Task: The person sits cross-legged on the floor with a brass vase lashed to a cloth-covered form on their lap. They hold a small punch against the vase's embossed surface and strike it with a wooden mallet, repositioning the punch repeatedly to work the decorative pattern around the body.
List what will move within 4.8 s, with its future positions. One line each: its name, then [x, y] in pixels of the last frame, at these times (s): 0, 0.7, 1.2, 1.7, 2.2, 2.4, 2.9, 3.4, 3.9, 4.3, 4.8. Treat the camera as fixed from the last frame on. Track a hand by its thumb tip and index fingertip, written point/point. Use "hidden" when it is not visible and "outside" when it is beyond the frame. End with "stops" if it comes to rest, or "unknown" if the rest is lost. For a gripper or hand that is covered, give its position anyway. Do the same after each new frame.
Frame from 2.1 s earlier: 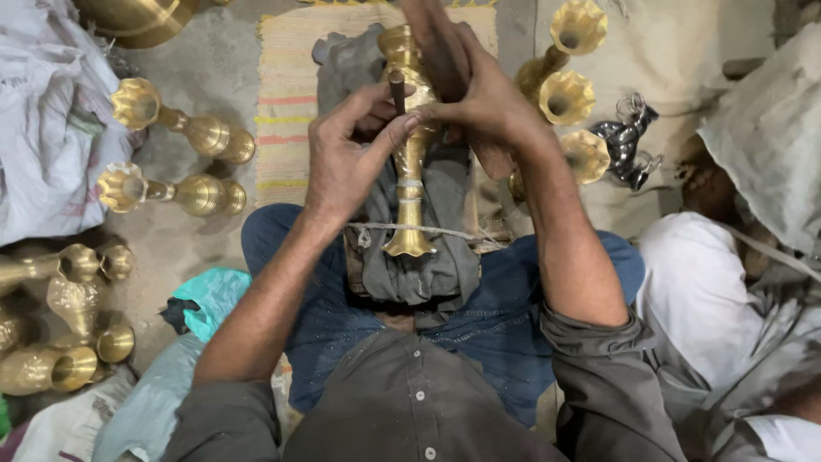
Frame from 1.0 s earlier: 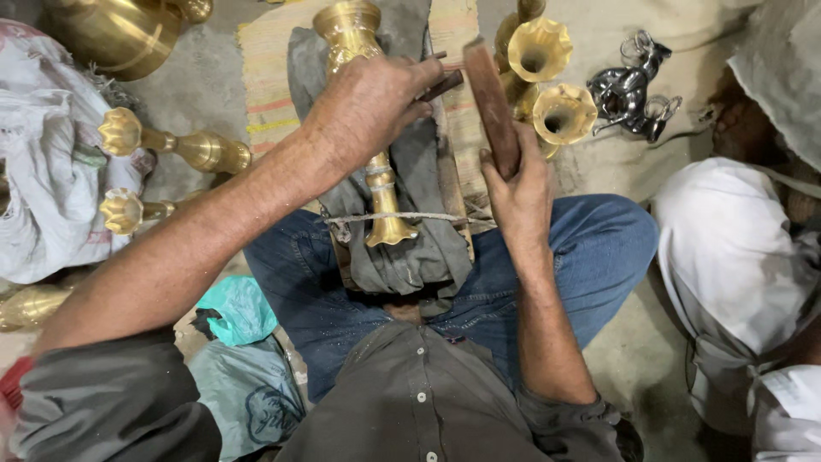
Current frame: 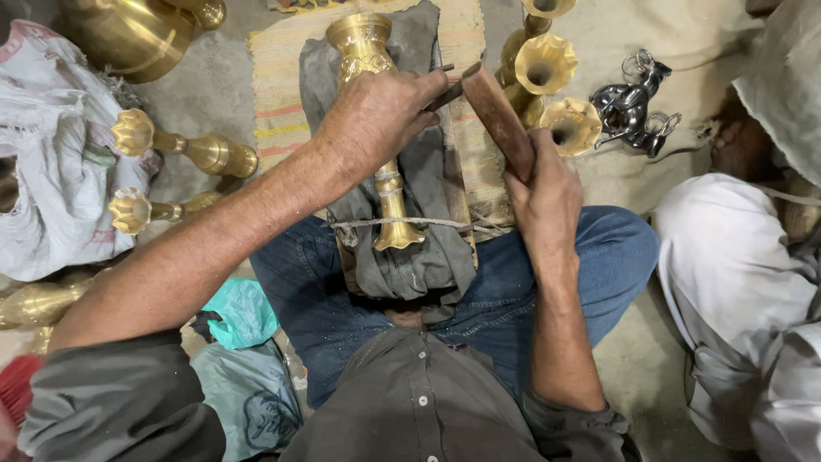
wooden mallet stick: [505, 131] [516, 125] [540, 115] [499, 122] [512, 108] [508, 110] [523, 98] [493, 109] [496, 106] [481, 105] [496, 90]
small metal punch: [443, 99] [440, 96] [434, 97] [429, 98] [427, 95] [424, 97] [421, 96] [413, 101] [414, 100] [403, 102] [403, 99]
left hand: [435, 119]/[430, 90] [431, 123]/[428, 91] [424, 123]/[418, 96] [421, 122]/[414, 97] [419, 123]/[418, 94] [417, 123]/[414, 96] [413, 121]/[409, 95] [411, 123]/[409, 92] [406, 125]/[406, 92] [402, 125]/[399, 88] [400, 123]/[398, 90]
right hand: [506, 174]/[528, 139] [518, 166]/[540, 135] [514, 159]/[554, 123] [502, 165]/[523, 134] [512, 157]/[536, 118] [512, 156]/[532, 125] [509, 147]/[549, 96] [517, 146]/[528, 112] [514, 145]/[529, 108] [512, 145]/[520, 102] [507, 138]/[528, 83]

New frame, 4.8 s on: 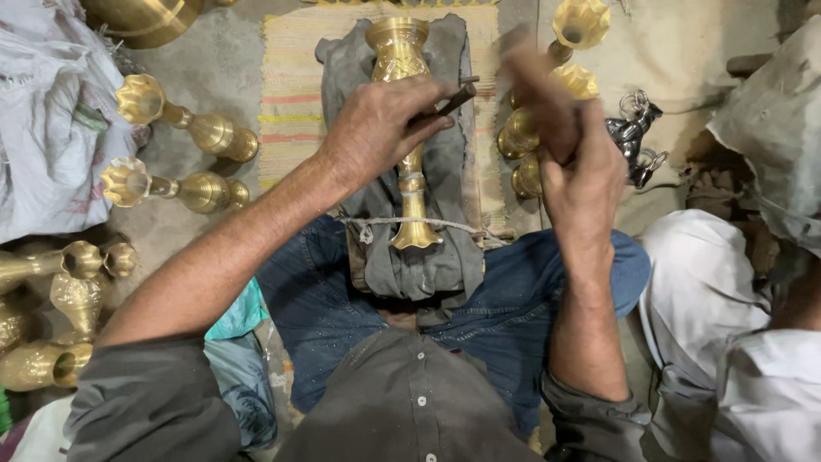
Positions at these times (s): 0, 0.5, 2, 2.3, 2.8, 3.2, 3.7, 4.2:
wooden mallet stick: [546, 105] [537, 105] [498, 100] [508, 90] [506, 77] [510, 73] [487, 76] [490, 96]
small metal punch: [454, 101] [448, 101] [417, 108] [418, 106] [402, 106] [407, 106] [399, 105] [391, 114]
left hand: [448, 123]/[451, 92] [443, 127]/[443, 92] [424, 130]/[428, 95] [423, 128]/[422, 100] [412, 131]/[413, 96] [412, 130]/[412, 92] [407, 130]/[406, 98] [406, 127]/[405, 101]
right hand: [549, 151]/[580, 103] [541, 140]/[552, 108] [528, 121]/[541, 107] [528, 117]/[539, 100] [516, 115]/[534, 95] [511, 108]/[525, 81] [512, 112]/[519, 69] [533, 106]/[525, 84]

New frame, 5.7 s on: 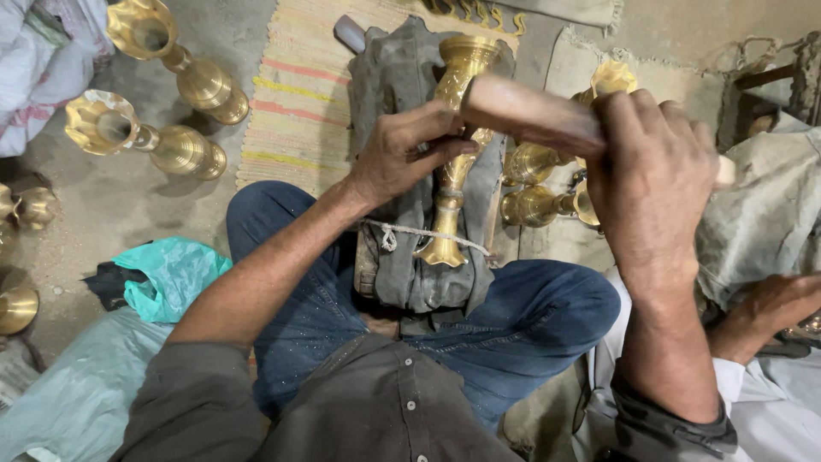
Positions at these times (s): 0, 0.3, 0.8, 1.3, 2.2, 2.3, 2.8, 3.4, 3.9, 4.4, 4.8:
wooden mallet stick: [577, 128] [574, 110] [569, 116] [569, 121] [558, 113] [544, 106] [477, 86] [555, 108] [600, 162] [601, 167] [588, 165]
small metal punch: [459, 128] [465, 124] [460, 125] [453, 128] [442, 131] [441, 125] [352, 130] [521, 139] stops
left hand: [478, 152]/[486, 123] [474, 148]/[482, 118] [467, 149]/[473, 122] [461, 148]/[465, 126] [453, 146]/[453, 126] [451, 144]/[454, 120] [372, 142]/[363, 120] [515, 163]/[526, 132] stops
right hand: [598, 146]/[611, 121] [594, 134]/[610, 117] [579, 134]/[602, 111] [577, 123]/[585, 108] [568, 102]/[582, 96] [567, 109]/[579, 106] [458, 146]/[493, 37] [522, 151]/[554, 121] [602, 198]/[632, 167] [617, 186]/[638, 183] [603, 203]/[624, 184]

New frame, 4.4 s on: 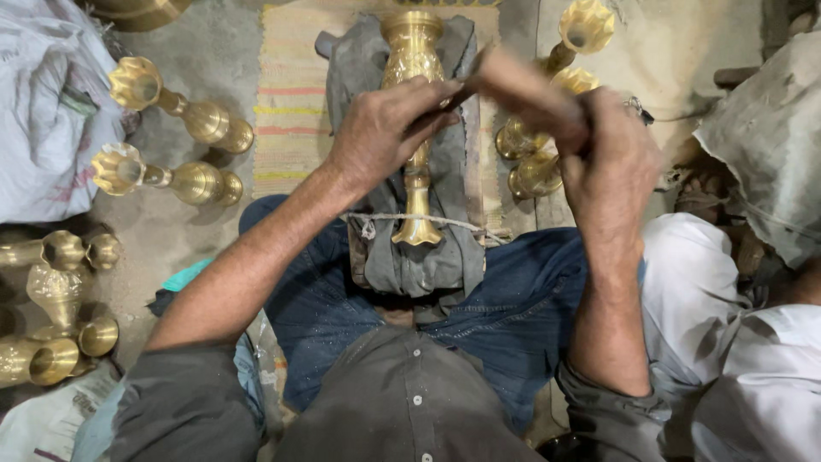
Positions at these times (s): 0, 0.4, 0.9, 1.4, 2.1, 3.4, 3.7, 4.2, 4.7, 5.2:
wooden mallet stick: [545, 105] [534, 106] [542, 95] [547, 90] [525, 101] [516, 89] [510, 76] [497, 65] [508, 82] [484, 71]
small metal punch: [454, 100] [451, 100] [448, 99] [443, 100] [422, 103] [411, 106] [413, 98] [401, 98] [394, 100] [387, 102]
left hand: [455, 124]/[458, 87] [454, 119]/[457, 83] [450, 122]/[455, 89] [444, 123]/[446, 86] [438, 119]/[438, 87] [424, 122]/[425, 93] [419, 122]/[419, 88] [413, 121]/[415, 91] [409, 123]/[407, 95] [404, 119]/[399, 88]
right hand: [570, 121]/[587, 112] [563, 144]/[574, 117] [562, 128]/[575, 107] [554, 129]/[571, 99] [558, 110]/[557, 96] [556, 96]/[550, 78] [540, 87]/[544, 76] [526, 89]/[530, 64] [535, 73]/[525, 59] [517, 79]/[517, 63]

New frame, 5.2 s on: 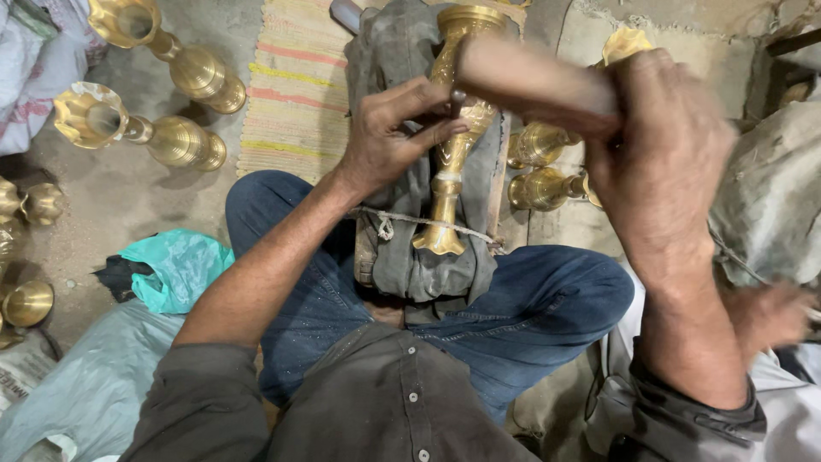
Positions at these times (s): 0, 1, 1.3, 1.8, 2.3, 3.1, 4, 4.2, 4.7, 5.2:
wooden mallet stick: [577, 98] [578, 98] [559, 89] [562, 90] [575, 130] [589, 132] [604, 117] [609, 114] [566, 137] [574, 125]
small metal punch: [455, 105] hidden hidden hidden [509, 132] [510, 131] [512, 130] [507, 130] [497, 133] [494, 125]
left hand: [469, 127]/[473, 94] [454, 125]/[454, 105] [451, 123]/[452, 95] [448, 126]/[450, 104] [501, 159]/[503, 128] [503, 160]/[499, 127] [502, 160]/[501, 130] [500, 159]/[500, 127] [493, 158]/[492, 124] [486, 160]/[484, 130]
right hand: [608, 113]/[620, 99] [609, 87]/[607, 78] [598, 97]/[604, 84] [603, 103]/[599, 90] [581, 162]/[602, 128] [594, 164]/[615, 135] [587, 166]/[611, 138] [586, 162]/[613, 134] [581, 167]/[596, 143] [580, 157]/[602, 133]

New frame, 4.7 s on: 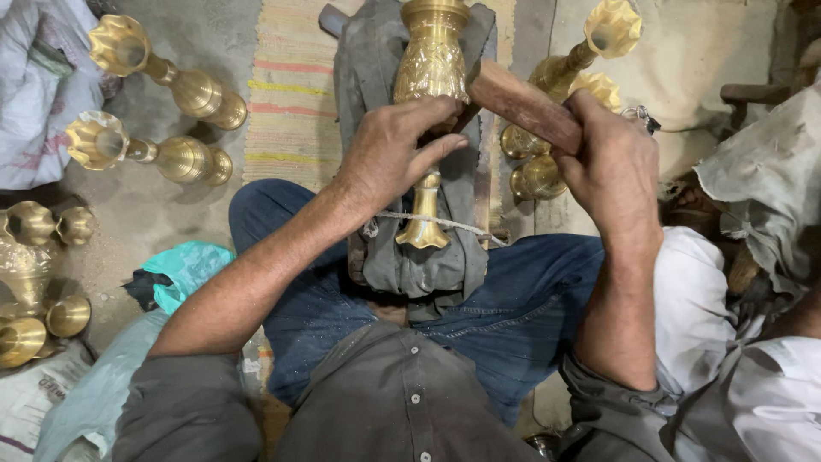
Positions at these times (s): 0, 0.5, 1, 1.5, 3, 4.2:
wooden mallet stick: [539, 115] [543, 102] [555, 72] [533, 97] [497, 83] [449, 20]
small metal punch: [463, 118] [459, 111] [451, 112] [440, 117] [416, 120] [326, 98]
left hand: [460, 145]/[457, 110] [453, 147]/[450, 117] [447, 145]/[444, 121] [443, 142]/[442, 118] [424, 144]/[425, 111] [343, 107]/[342, 87]
right hand: [559, 145]/[569, 119] [553, 135]/[572, 107] [546, 125]/[571, 85] [548, 104]/[569, 92] [523, 91]/[522, 65] [439, 103]/outside

